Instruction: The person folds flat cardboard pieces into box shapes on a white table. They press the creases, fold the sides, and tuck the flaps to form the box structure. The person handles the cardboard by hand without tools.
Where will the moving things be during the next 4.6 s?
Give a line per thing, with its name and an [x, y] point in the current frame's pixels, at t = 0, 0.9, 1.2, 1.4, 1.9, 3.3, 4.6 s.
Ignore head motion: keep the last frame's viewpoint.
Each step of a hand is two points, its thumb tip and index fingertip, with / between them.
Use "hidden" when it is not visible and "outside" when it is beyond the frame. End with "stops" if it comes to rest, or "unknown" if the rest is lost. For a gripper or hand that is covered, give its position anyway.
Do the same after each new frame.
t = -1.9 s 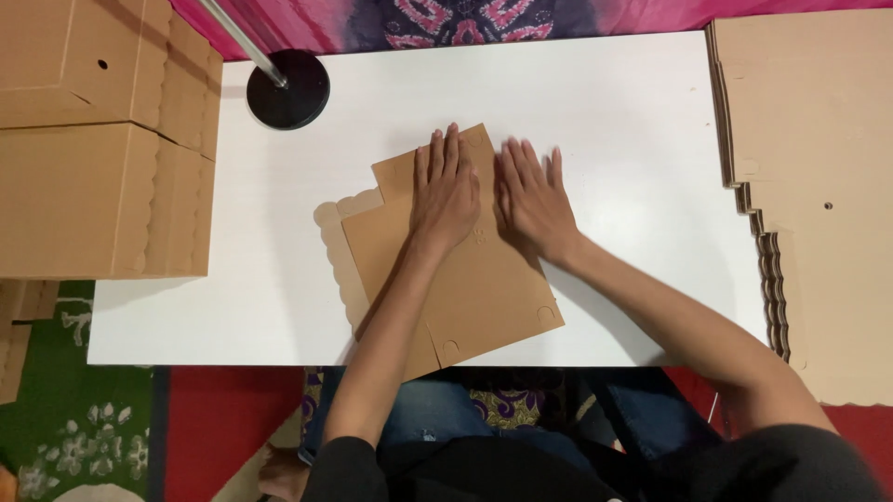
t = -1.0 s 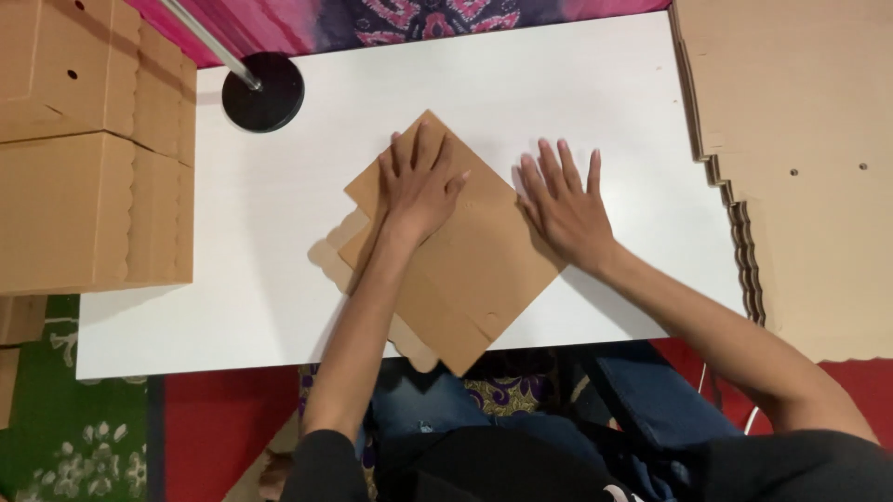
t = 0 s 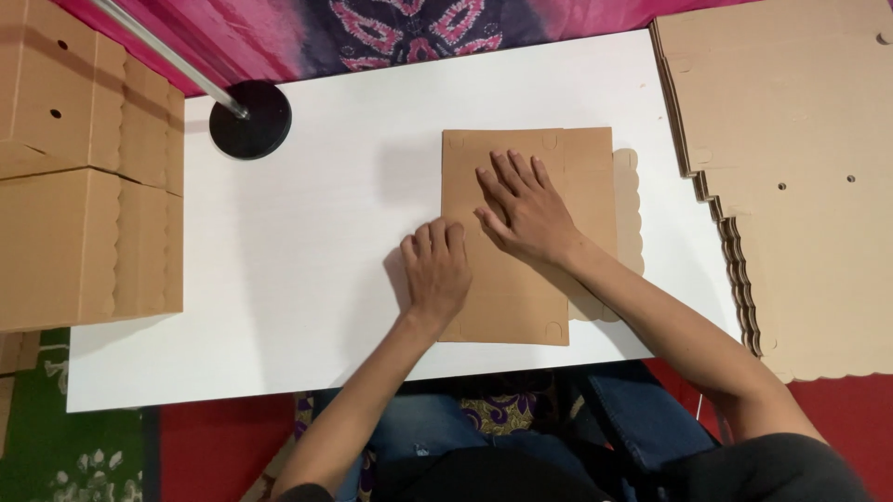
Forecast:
left hand: [457, 234]/[458, 235] [459, 268]/[471, 254] [439, 169]/[447, 155] [433, 117]/[440, 87] [456, 259]/[467, 246] [435, 170]/[443, 155] [422, 123]/[430, 93]
right hand: [478, 214]/[479, 171] [483, 210]/[478, 174] [484, 213]/[478, 178] [484, 213]/[479, 177] [476, 217]/[475, 182] [468, 233]/[475, 179] [472, 228]/[475, 175]

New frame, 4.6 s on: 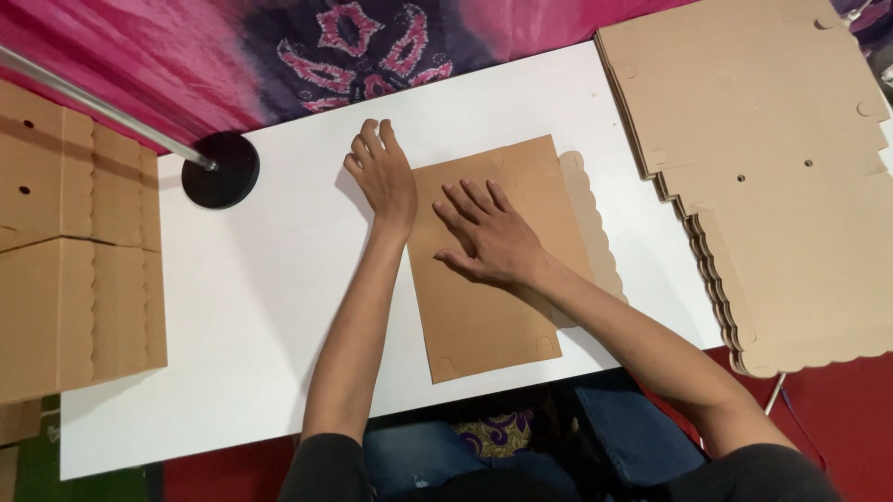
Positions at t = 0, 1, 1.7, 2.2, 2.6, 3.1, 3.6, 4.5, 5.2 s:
left hand: [382, 157]/[385, 128] [386, 145]/[390, 131] [408, 227]/[413, 212] [408, 181]/[411, 170] [429, 281]/[433, 272] [393, 142]/[401, 134] [437, 288]/[446, 269] [425, 282]/[435, 263] [425, 231]/[431, 206]

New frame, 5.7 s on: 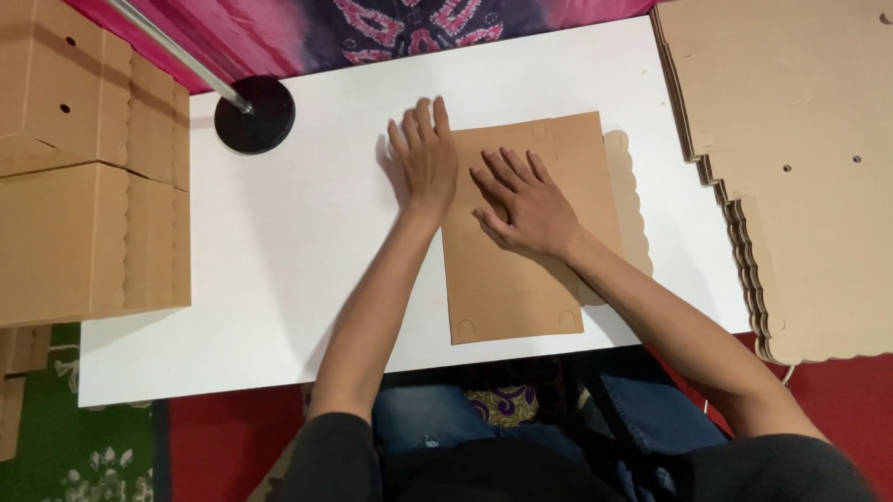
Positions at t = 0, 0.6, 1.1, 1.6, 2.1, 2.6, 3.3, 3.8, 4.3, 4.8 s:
brown cardboard box blank with scalloped edge: [533, 229] [526, 230] [529, 233] [529, 229] [527, 232] [528, 230] [531, 229] [527, 254] [533, 242] [525, 280]
left hand: [436, 134]/[441, 106] [458, 255]/[474, 225] [418, 92]/[418, 69] [466, 273]/[479, 243] [426, 101]/[431, 76] [457, 238]/[465, 212] [436, 117]/[437, 94] [453, 196]/[439, 173] [421, 155]/[430, 152] [398, 152]/[424, 141]
right hand: [474, 213]/[475, 174] [474, 212]/[472, 170] [478, 211]/[467, 169] [473, 214]/[469, 172] [471, 210]/[470, 170] [470, 214]/[467, 173] [474, 212]/[466, 169] [525, 175]/[552, 136] [561, 136]/[552, 93] [434, 180]/[428, 148]

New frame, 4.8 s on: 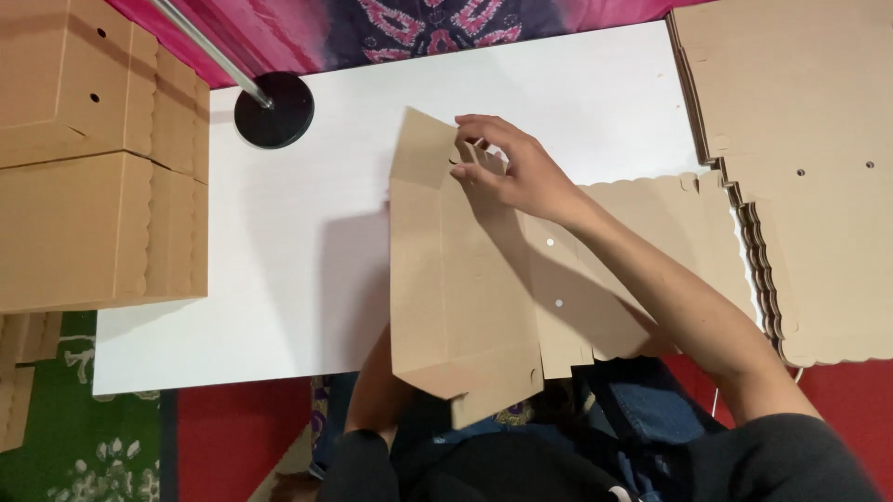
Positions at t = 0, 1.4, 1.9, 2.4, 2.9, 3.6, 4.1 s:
left hand: [420, 146]/[445, 136] [416, 197]/[416, 183] [411, 202]/[410, 176] [409, 194]/[407, 184] [406, 192]/[406, 189] [401, 183]/[406, 188] [399, 179]/[407, 180]
right hand: [459, 171]/[454, 139] [417, 168]/[413, 167] [423, 181]/[409, 179] [414, 180]/[412, 174] [420, 176]/[411, 169] [418, 185]/[410, 177] [418, 170]/[415, 178]

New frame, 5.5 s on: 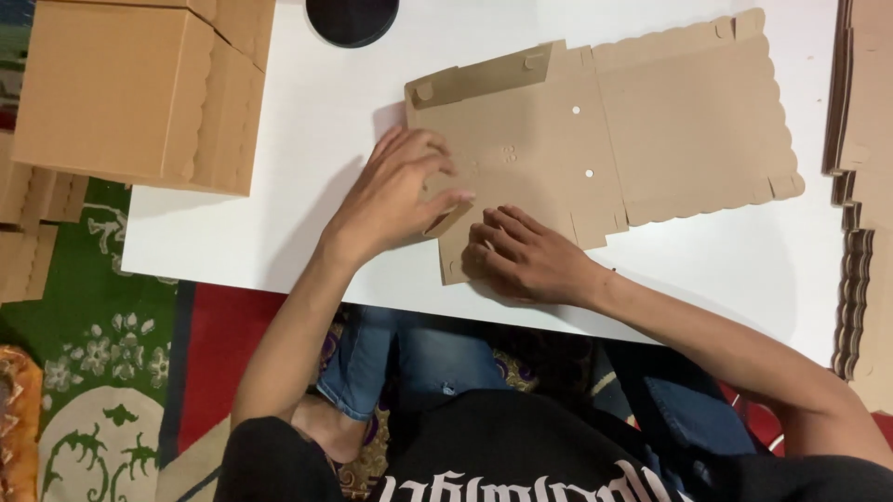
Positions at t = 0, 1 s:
left hand: [462, 188]/[450, 169] [454, 209]/[456, 209]
right hand: [483, 273]/[469, 246] [446, 247]/[461, 248]

